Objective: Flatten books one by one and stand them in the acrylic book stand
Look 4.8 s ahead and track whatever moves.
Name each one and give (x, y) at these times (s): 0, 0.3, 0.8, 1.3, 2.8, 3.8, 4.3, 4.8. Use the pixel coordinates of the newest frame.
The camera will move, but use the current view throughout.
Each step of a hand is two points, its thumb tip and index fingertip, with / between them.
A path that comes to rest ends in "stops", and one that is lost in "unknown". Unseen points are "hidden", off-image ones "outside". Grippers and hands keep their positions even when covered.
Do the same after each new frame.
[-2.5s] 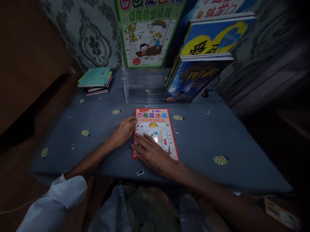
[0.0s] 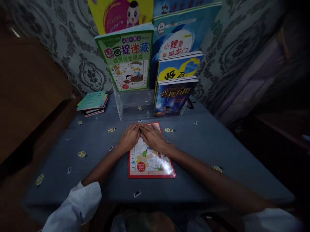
red-bordered picture book: (149, 149) (149, 149) (149, 149) (149, 149) (149, 149) (148, 149) (143, 146) (141, 147)
left hand: (139, 131)/(141, 126) (136, 131)/(138, 126) (140, 135)/(140, 126) (142, 143)/(147, 136) (142, 161)/(148, 150) (136, 136)/(136, 131) (130, 135)/(129, 129) (123, 134)/(124, 126)
right hand: (142, 134)/(138, 128) (152, 131)/(149, 125) (154, 130)/(152, 124) (154, 131)/(152, 124) (151, 153)/(146, 140) (163, 147)/(162, 133) (158, 135)/(155, 127) (134, 135)/(126, 131)

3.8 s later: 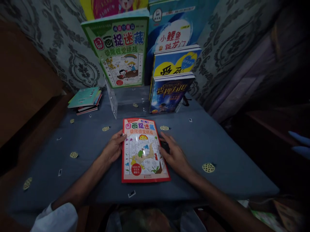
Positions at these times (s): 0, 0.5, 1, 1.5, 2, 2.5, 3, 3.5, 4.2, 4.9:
red-bordered picture book: (143, 148) (138, 145) stops
left hand: (131, 135)/(131, 130) (125, 134)/(124, 128) (118, 133)/(119, 124) (119, 134)/(119, 125) (129, 136)/(126, 124) (148, 151)/(149, 132) (157, 192)/(169, 166) (138, 141)/(134, 126) (131, 146)/(122, 130) unknown
right hand: (159, 146)/(157, 132) (153, 134)/(150, 125) (128, 134)/(120, 130) (132, 130)/(129, 124) (142, 125)/(136, 120) (143, 122)/(137, 118) (141, 124)/(136, 119) (142, 124)/(136, 120) (128, 138)/(125, 128) (140, 154)/(138, 141)

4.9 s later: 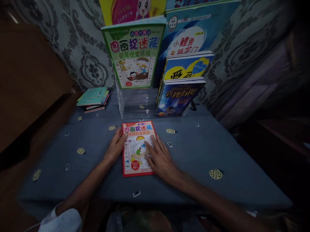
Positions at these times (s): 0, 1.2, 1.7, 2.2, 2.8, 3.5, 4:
red-bordered picture book: (141, 148) (141, 132) (138, 129) (137, 127) (136, 119) (138, 49) (137, 59)
right hand: (146, 155)/(144, 142) (158, 122)/(151, 115) (154, 132)/(149, 123) (154, 130)/(150, 121) (152, 119)/(150, 113) (156, 50)/(154, 33) (154, 54)/(153, 40)

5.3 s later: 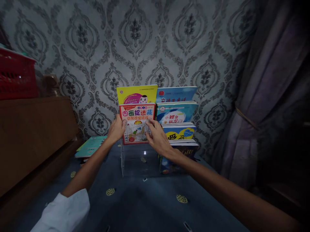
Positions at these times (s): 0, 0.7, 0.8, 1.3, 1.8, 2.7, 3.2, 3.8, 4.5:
teal paperback book: (90, 146) (90, 146) (90, 146) (90, 146) (90, 146) (94, 146) (91, 155) (91, 200) (91, 199)
left hand: (124, 120)/(123, 118) (124, 122)/(124, 120) (124, 122)/(124, 120) (124, 123)/(123, 121) (115, 130)/(115, 126) (96, 155)/(98, 149) (91, 167)/(96, 160) (103, 230)/(101, 217) (91, 186)/(92, 177)
right hand: (147, 133)/(143, 122) (148, 141)/(143, 131) (148, 146)/(142, 136) (146, 178)/(139, 168) (142, 205)/(135, 193) (141, 205)/(134, 197) (141, 206)/(134, 199) stops

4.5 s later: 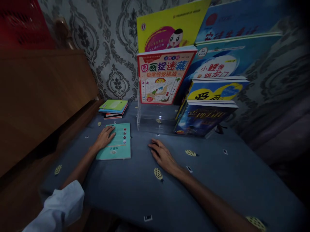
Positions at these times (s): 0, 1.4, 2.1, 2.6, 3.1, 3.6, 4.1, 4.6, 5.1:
teal paperback book: (115, 140) (144, 153) stops
left hand: (114, 133)/(115, 128) (140, 144)/(141, 136) (141, 140)/(139, 132) (143, 140)/(143, 133) (152, 140)/(153, 134) (158, 138)/(162, 134) (157, 139)/(163, 134) (158, 139)/(163, 135) (158, 144)/(165, 141)
right hand: (152, 150)/(146, 146) (157, 148)/(152, 142) (160, 148)/(154, 141) (160, 148)/(155, 142) (160, 148)/(155, 142) (160, 148)/(154, 141) (160, 148)/(155, 142) (160, 148)/(154, 141) (161, 152)/(155, 145)

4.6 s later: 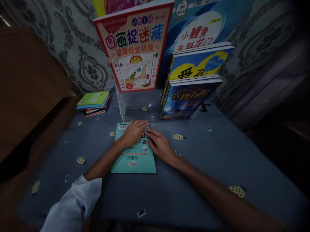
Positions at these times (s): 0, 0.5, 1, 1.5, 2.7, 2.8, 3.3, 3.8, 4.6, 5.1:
left hand: (144, 129)/(150, 124) (145, 134)/(152, 130) (146, 141)/(154, 136) (145, 148)/(153, 142) (146, 172)/(157, 163) (146, 175)/(158, 166) (147, 180)/(156, 165) (140, 185)/(150, 169) (111, 190)/(119, 170) (134, 191)/(143, 171)
right hand: (147, 139)/(141, 133) (149, 143)/(142, 136) (150, 149)/(142, 141) (152, 155)/(143, 148) (159, 183)/(147, 174) (160, 186)/(148, 176) (161, 188)/(147, 179) (160, 189)/(147, 181) stops

